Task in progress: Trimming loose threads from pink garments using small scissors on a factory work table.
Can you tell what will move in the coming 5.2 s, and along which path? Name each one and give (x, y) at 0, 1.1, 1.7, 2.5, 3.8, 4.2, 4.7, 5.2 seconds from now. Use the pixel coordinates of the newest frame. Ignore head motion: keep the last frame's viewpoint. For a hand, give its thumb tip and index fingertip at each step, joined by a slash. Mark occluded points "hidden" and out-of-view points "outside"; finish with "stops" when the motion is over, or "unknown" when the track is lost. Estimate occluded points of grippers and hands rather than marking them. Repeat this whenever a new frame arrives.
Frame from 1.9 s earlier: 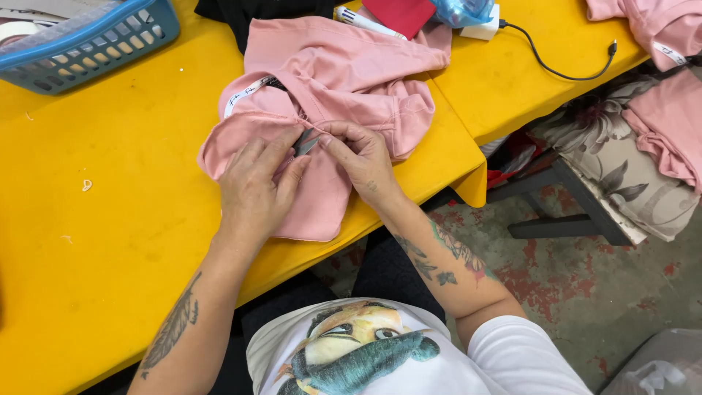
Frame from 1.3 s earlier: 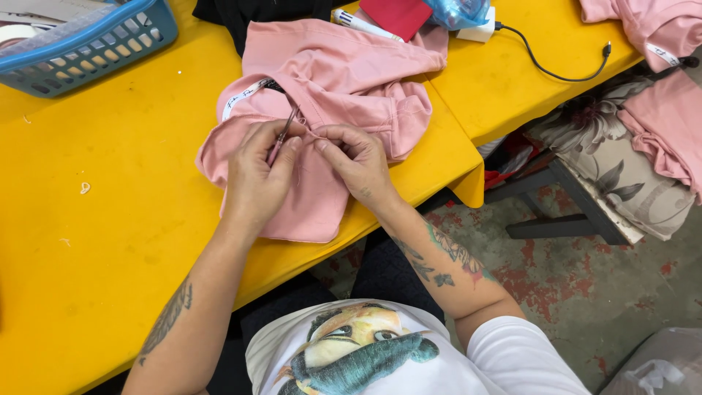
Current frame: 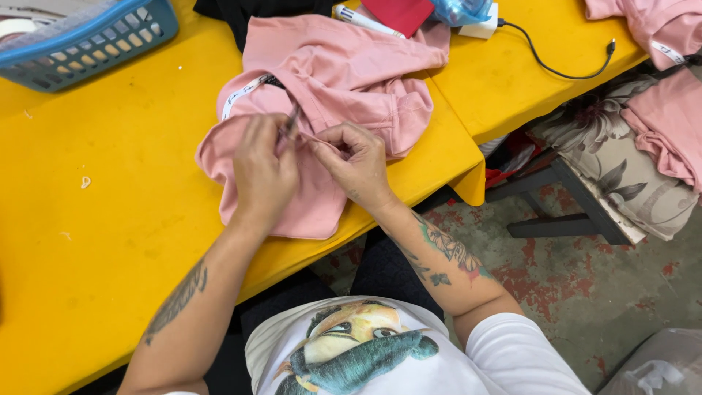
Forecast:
pink shirt: (327, 112) (326, 111) (325, 111) (323, 111) (322, 112) (322, 112) (322, 110) (314, 106)
small thread snips with pink handle: (287, 126) (290, 139) (291, 143) (259, 120) (280, 144) (290, 155) (289, 149) (310, 170)
left hand: (290, 136)/(292, 126) (285, 142)/(293, 131) (293, 150)/(299, 140) (285, 127)/(289, 129) (295, 150)/(293, 145) (310, 153)/(311, 152) (318, 157)/(319, 154) (341, 179)/(340, 178)
right hand: (313, 141)/(313, 134) (315, 131)/(310, 130) (314, 132)/(310, 127) (312, 138)/(312, 132) (307, 144)/(307, 137) (311, 146)/(309, 141) (307, 140)/(307, 138) (291, 131)/(295, 127)

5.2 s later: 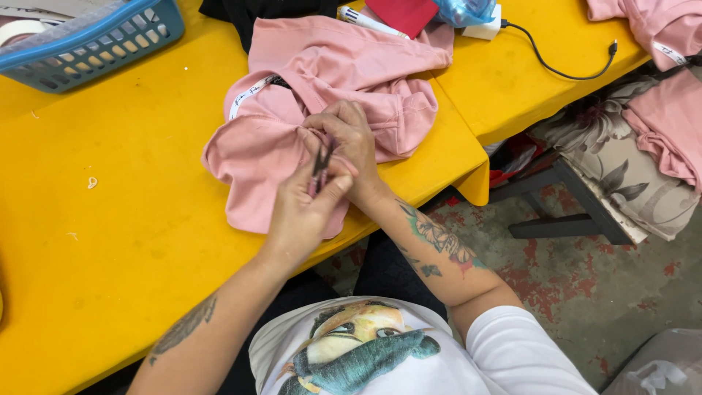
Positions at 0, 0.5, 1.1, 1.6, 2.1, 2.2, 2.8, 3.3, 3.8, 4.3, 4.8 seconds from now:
pink shirt: (324, 104) (323, 122) (318, 124) (319, 122) (315, 125) (315, 125) (324, 122) (355, 119) (339, 119) (313, 118) (313, 96)
small thread snips with pink handle: (320, 168) (218, 118) (217, 128) (221, 122) (174, 109) (155, 112) (234, 123) (304, 125) (310, 130) (189, 106) (175, 88)
left hand: (351, 177)/(350, 176) (244, 129)/(237, 118) (232, 132)/(238, 123) (242, 129)/(242, 123) (200, 110)/(193, 94) (188, 117)/(185, 102) (269, 132)/(267, 115) (329, 141)/(328, 123) (340, 147)/(333, 129) (224, 115)/(213, 97) (213, 101)/(206, 88)
right hand: (301, 129)/(305, 125) (337, 109)/(332, 110) (322, 93)/(320, 94) (325, 66)/(322, 68) outside (402, 14)/outside (293, 48)/(296, 45) (346, 37)/(349, 35) (322, 21)/(334, 35) (305, 129)/(310, 117) (244, 121)/(243, 84)

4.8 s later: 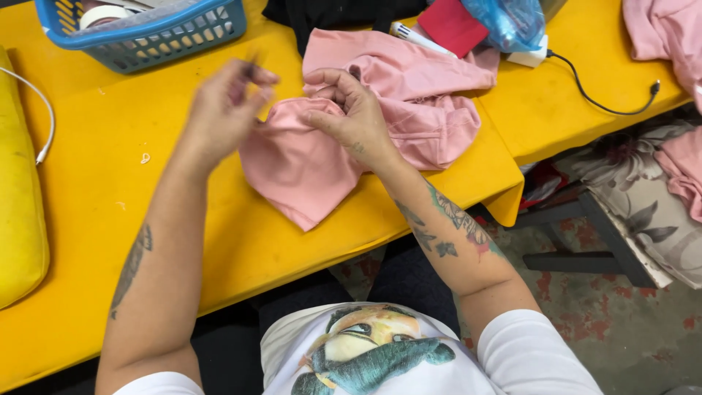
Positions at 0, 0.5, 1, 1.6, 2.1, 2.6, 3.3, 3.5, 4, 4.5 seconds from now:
pink shirt: (367, 99) (359, 91) (376, 96) (376, 95) (379, 96) (380, 96) (386, 98) (386, 97) (384, 97) (379, 98)
small thread snips with pink handle: (246, 79) (223, 76) (260, 80) (315, 120) (321, 116) (323, 113) (315, 115) (324, 116) (321, 118) (298, 106)
left hand: (277, 94)/(271, 82) (255, 86)/(252, 88) (295, 93)/(288, 87) (320, 127)/(317, 87) (330, 125)/(322, 93) (329, 122)/(323, 91) (326, 119)/(322, 92) (334, 125)/(327, 97) (332, 126)/(324, 99) (305, 112)/(302, 90)
right hand: (302, 114)/(307, 81) (307, 112)/(331, 107) (309, 103)/(308, 80) (331, 95)/(329, 85) (332, 97)/(329, 86) (331, 97)/(329, 86) (334, 96)/(331, 86) (334, 97)/(331, 86) (333, 98)/(330, 87) (331, 117)/(332, 85)

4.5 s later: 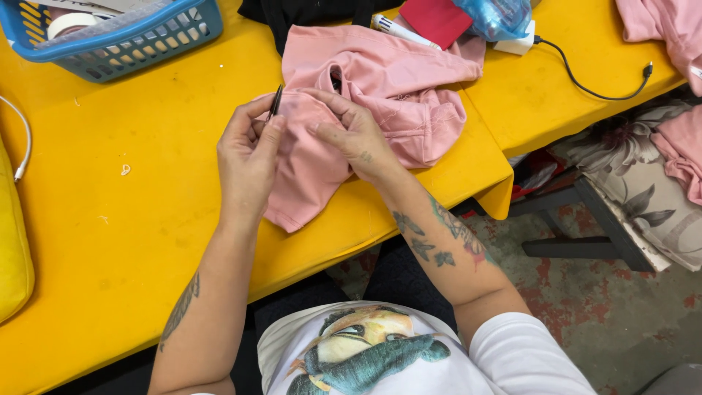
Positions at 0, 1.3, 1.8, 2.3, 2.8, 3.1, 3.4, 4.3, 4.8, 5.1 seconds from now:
small thread snips with pink handle: (272, 112) (317, 129) (317, 130) (310, 123) (318, 129) (312, 128) (311, 125) (306, 105) (304, 95) (306, 99)
left hand: (279, 118)/(275, 95) (330, 135)/(319, 109) (327, 136)/(319, 112) (324, 131)/(316, 105) (328, 136)/(321, 108) (325, 133)/(319, 105) (320, 125)/(315, 100) (307, 114)/(317, 89) (325, 106)/(319, 97) (321, 102)/(319, 100)
right hand: (307, 121)/(307, 87) (331, 112)/(327, 102) (329, 111)/(325, 100) (331, 111)/(326, 102) (331, 112)/(327, 100) (330, 110)/(324, 102) (330, 110)/(325, 103) (328, 112)/(323, 98) (327, 112)/(321, 84) (322, 118)/(328, 96)

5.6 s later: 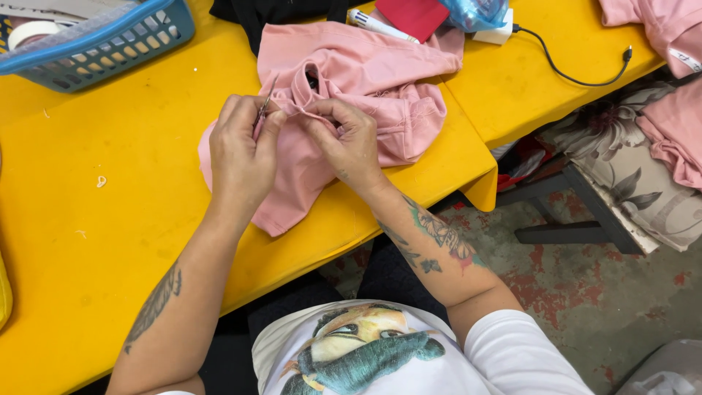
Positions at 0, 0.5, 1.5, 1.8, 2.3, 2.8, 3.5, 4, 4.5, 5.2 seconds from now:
small thread snips with pink handle: (263, 110) (273, 111) (293, 129) (295, 129) (296, 126) (291, 128) (296, 120) (291, 128) (295, 123) (299, 123)
left hand: (277, 113)/(275, 116) (308, 126)/(306, 132) (305, 136)/(294, 111) (306, 136)/(296, 112) (309, 132)/(298, 108) (302, 133)/(295, 109) (301, 124)/(299, 104) (301, 133)/(294, 106) (303, 131)/(296, 105) (309, 127)/(301, 102)

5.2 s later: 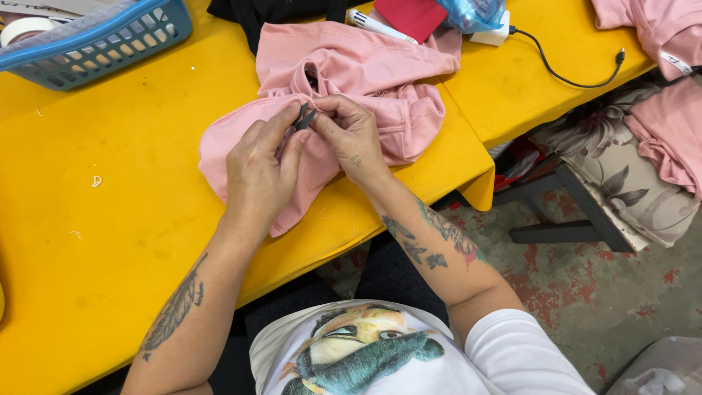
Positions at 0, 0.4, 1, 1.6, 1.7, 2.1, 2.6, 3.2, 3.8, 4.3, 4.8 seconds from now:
small thread snips with pink handle: (299, 124) (295, 125) (297, 123) (285, 117) (295, 116) (179, 62) (296, 122) (292, 119) (288, 104) (297, 119) (296, 119)
left hand: (309, 129)/(302, 103) (306, 128)/(300, 101) (307, 126)/(302, 98) (290, 120)/(294, 100) (293, 119)/(294, 98) (193, 70)/(208, 62) (307, 128)/(301, 99) (302, 124)/(298, 97) (295, 110)/(293, 87) (307, 125)/(300, 97) (307, 125)/(301, 97)

